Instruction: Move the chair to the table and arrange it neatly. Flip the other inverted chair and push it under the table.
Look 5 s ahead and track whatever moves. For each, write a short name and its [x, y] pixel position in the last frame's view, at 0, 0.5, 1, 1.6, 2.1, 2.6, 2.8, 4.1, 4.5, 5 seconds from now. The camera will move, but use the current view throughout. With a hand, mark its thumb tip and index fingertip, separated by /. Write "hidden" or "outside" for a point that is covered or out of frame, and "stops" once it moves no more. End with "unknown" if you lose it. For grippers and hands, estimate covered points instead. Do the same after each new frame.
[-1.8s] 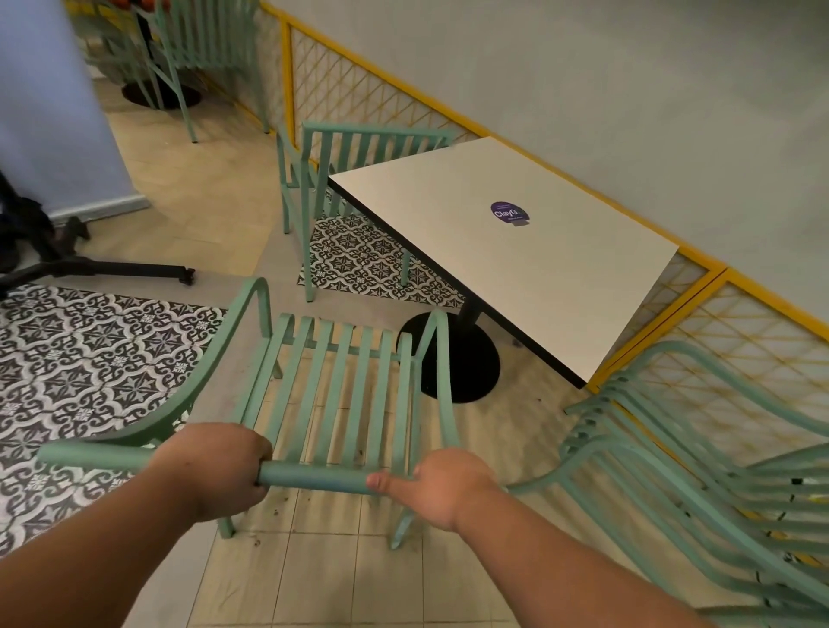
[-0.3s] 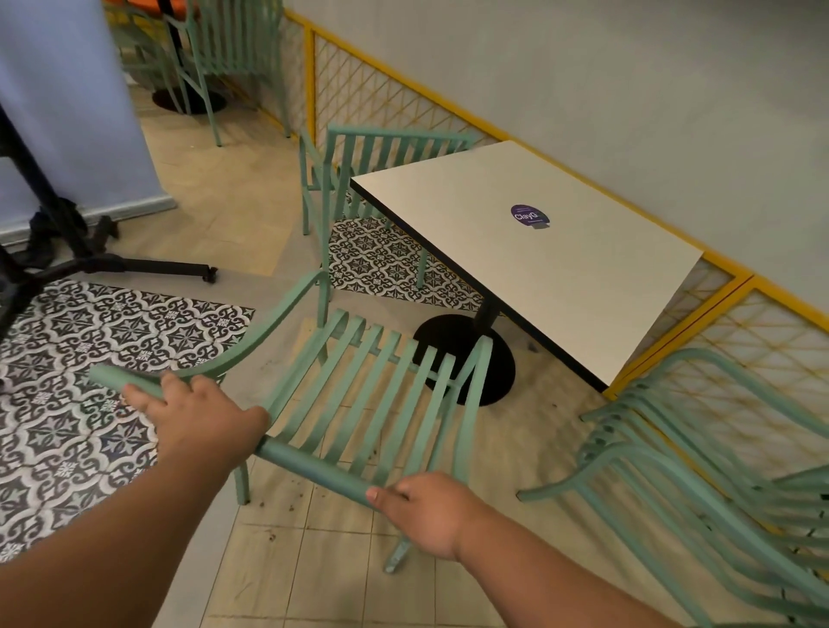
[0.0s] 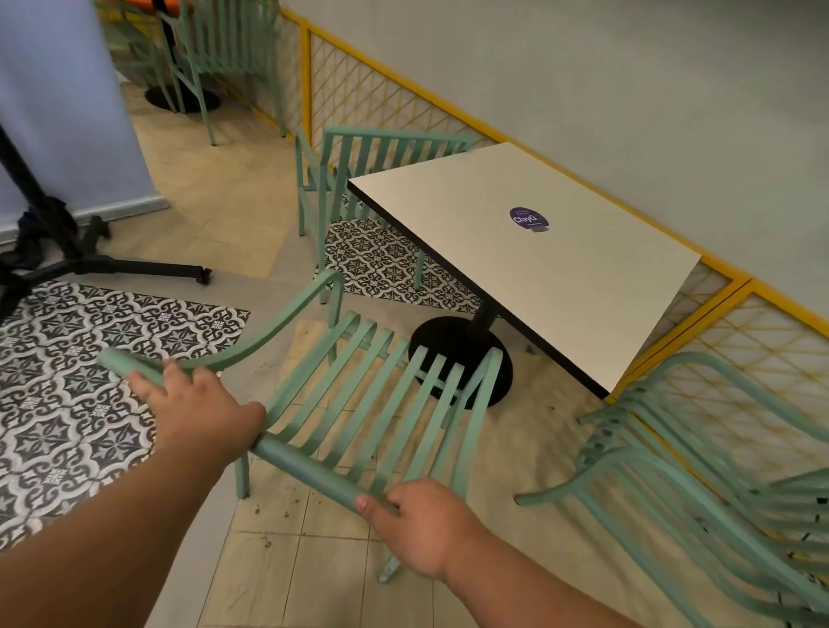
green slatted armchair: [352, 412] [355, 409] [360, 415] [353, 415] [360, 423] [363, 423] [367, 423] [383, 450] stops
left hand: [248, 413]/[196, 384] [301, 444]/[212, 434] [296, 442]/[209, 437] [285, 438]/[197, 430] [260, 418]/[189, 382] [282, 410]/[275, 392] [274, 427]/[258, 434] [90, 266]/[84, 209] [103, 166]/[97, 123] [103, 89]/[120, 61]
right hand: [355, 496]/[399, 538] [393, 514]/[381, 508] [396, 519]/[426, 549] [385, 518]/[412, 553] [309, 529]/[323, 564] [318, 560]/[336, 552] [317, 565]/[341, 551] [198, 299]/[252, 258] [204, 196]/[243, 184] [177, 110]/[233, 117]

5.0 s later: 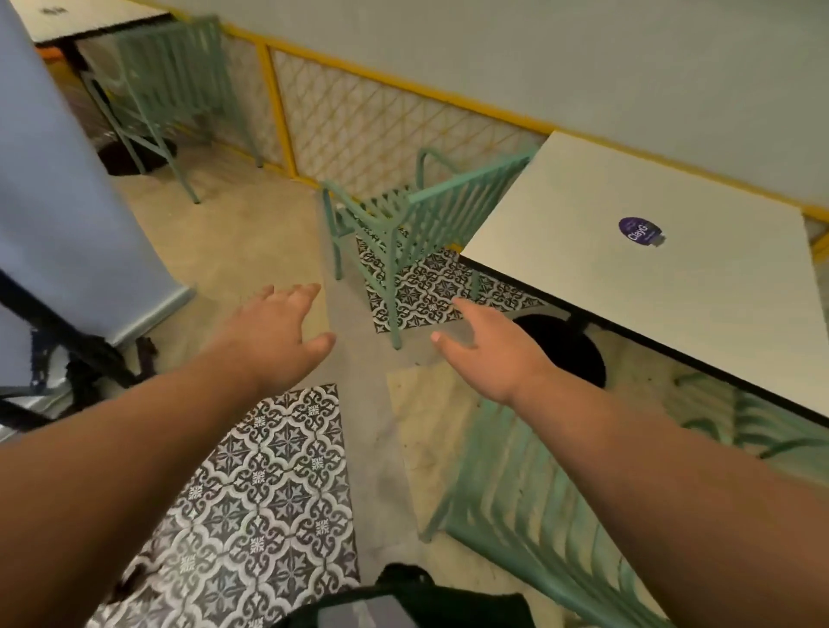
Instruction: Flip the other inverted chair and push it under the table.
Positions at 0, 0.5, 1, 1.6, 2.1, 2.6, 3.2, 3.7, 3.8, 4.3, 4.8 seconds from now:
green slatted armchair: [417, 220] [417, 220] [417, 220] [417, 220] [422, 208] [418, 208] [409, 210] stops
left hand: [331, 329]/[313, 275] [321, 219]/[311, 185] [360, 159]/[360, 136] [409, 188]/[405, 172] [432, 202]/[438, 194] [426, 202]/[434, 194] [406, 202]/[414, 193] [379, 200]/[386, 191] [378, 200]/[386, 190] [400, 191]/[404, 176] [403, 191]/[402, 187]
right hand: [432, 331]/[453, 295] [415, 233]/[440, 220] [415, 182]/[440, 178] [435, 177]/[451, 174] [442, 174]/[450, 171] [438, 177]/[443, 184] [420, 179]/[428, 186] [401, 181]/[407, 179] [401, 180]/[406, 178] [409, 177]/[423, 168] [420, 179]/[437, 184]

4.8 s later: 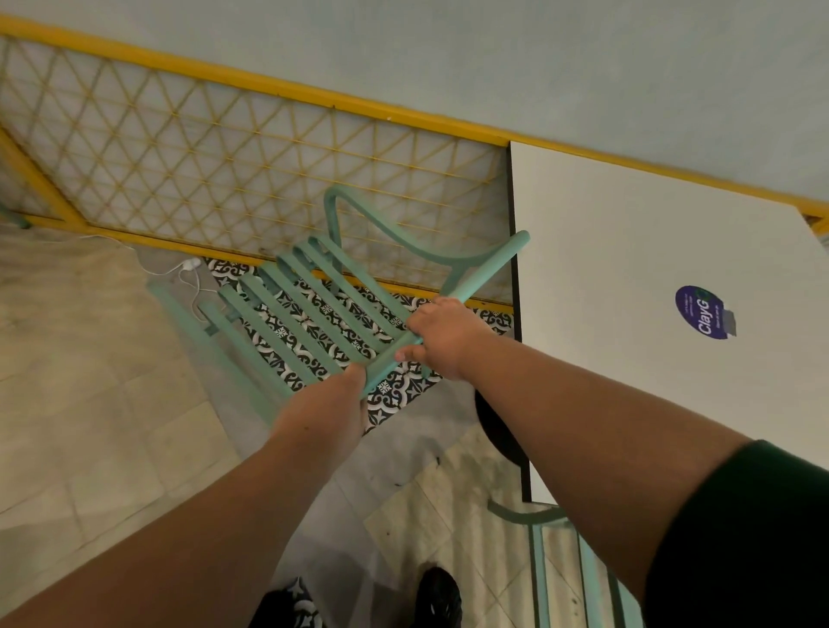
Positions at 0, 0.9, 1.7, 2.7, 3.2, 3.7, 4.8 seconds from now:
green slatted armchair: [334, 321] [320, 329] [310, 320] [322, 320] stops
left hand: [365, 390]/[359, 381] [294, 415]/[290, 412] [288, 407]/[268, 406] [339, 378]/[324, 383] [311, 391]/[297, 395] [282, 388]/[264, 386] [343, 383]/[327, 383]
right hand: [392, 355]/[417, 338] [339, 376]/[377, 362] [367, 362]/[386, 333] [386, 347]/[448, 345] [364, 370]/[434, 377] [332, 378]/[407, 393] [396, 368]/[444, 377]

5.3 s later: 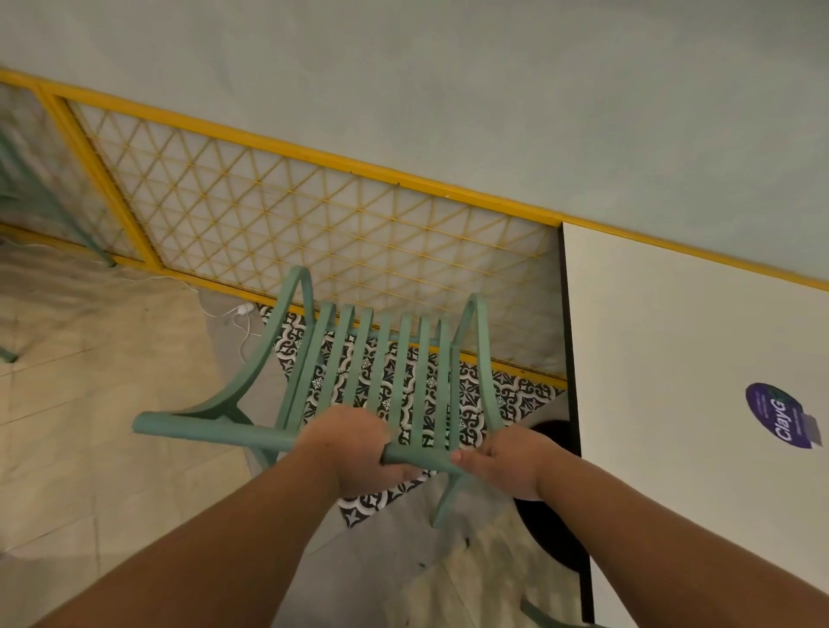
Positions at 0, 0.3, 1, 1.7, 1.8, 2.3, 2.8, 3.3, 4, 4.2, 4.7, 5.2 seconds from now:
green slatted armchair: [376, 386] [374, 389] [377, 387] [363, 392] [361, 393] [356, 401] [356, 400] [344, 396] [361, 398] [361, 400] [351, 402] [345, 401]
left hand: [421, 473]/[369, 462] [401, 459]/[343, 454] [345, 421]/[308, 421] [297, 409]/[214, 395] [296, 405]/[213, 393] [274, 395]/[198, 370] [264, 372]/[210, 344] [257, 352]/[218, 322] [280, 393]/[232, 345] [282, 390]/[233, 342] [265, 386]/[227, 336] [238, 368]/[209, 318]
right hand: [448, 451]/[490, 481] [424, 464]/[473, 497] [370, 465]/[414, 506] [384, 476]/[405, 498] [382, 475]/[397, 492] [340, 490]/[367, 522] [299, 478]/[327, 516] [272, 449]/[296, 491] [359, 493]/[374, 495] [356, 492]/[375, 497] [340, 495]/[368, 510] [299, 490]/[326, 499]

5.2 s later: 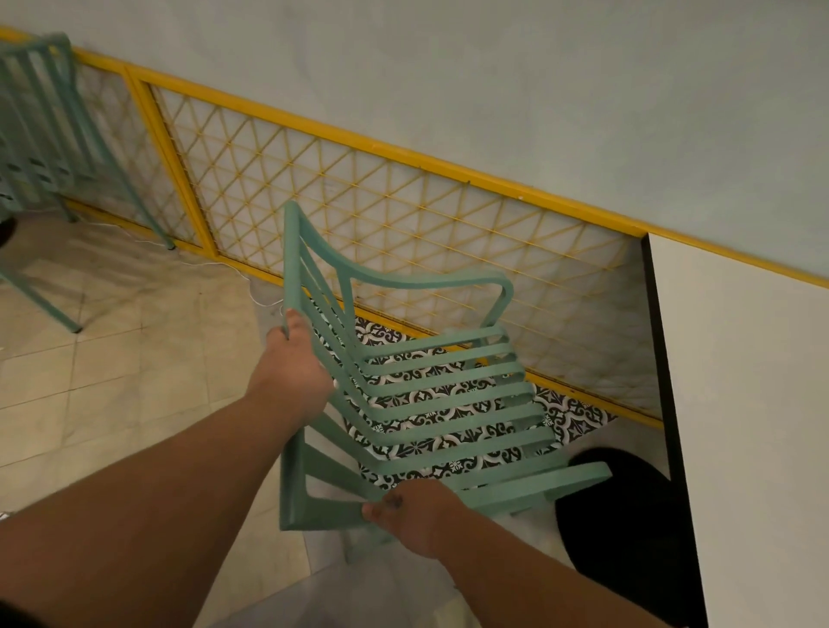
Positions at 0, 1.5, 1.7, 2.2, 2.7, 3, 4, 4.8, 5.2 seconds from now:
green slatted armchair: [417, 408] [422, 413] [423, 412] [425, 417] [423, 417] [423, 413] [416, 403] [414, 376] [414, 376]
left hand: [310, 361]/[285, 306] [293, 382]/[301, 323] [290, 376]/[303, 320] [292, 362]/[308, 307] [287, 344]/[307, 291] [289, 341]/[310, 287] [296, 313]/[290, 317] [352, 228]/[372, 177] [338, 193]/[373, 162]
right hand: [364, 500]/[387, 513] [458, 516]/[470, 506] [459, 518]/[472, 515] [458, 524]/[462, 513] [445, 522]/[443, 506] [442, 519]/[437, 504] [386, 481]/[391, 476] [463, 291]/[503, 281] [424, 248]/[474, 258]

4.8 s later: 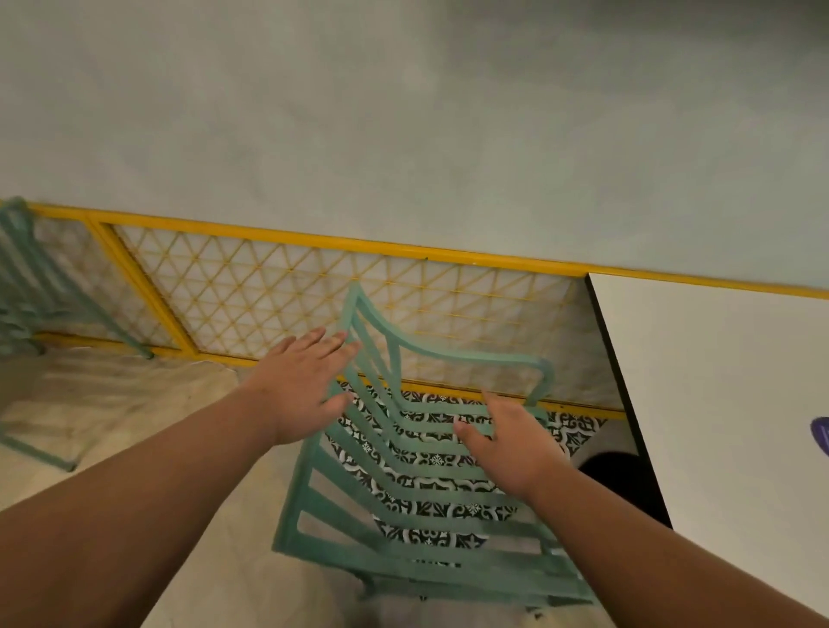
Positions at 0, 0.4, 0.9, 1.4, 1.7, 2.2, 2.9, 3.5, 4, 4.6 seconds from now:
green slatted armchair: [421, 473] [421, 473] [421, 473] [421, 473] [421, 473] [421, 473] [429, 439] [445, 432] [446, 429] [467, 425]
left hand: [352, 386]/[358, 333] [330, 346]/[351, 307] [331, 349]/[365, 320] [339, 328]/[377, 309] [356, 331]/[393, 316] [359, 335]/[395, 335] [357, 340]/[350, 332] [377, 328]/[371, 327] [359, 332]/[368, 325] [388, 327]/[393, 321]
right hand: [453, 419]/[481, 389] [414, 387]/[453, 374] [402, 410]/[437, 420] [365, 401]/[406, 426] [357, 408]/[396, 438] [337, 402]/[362, 440] [334, 403]/[311, 444] [358, 393]/[341, 435] [343, 384]/[337, 441] [376, 377]/[368, 433]

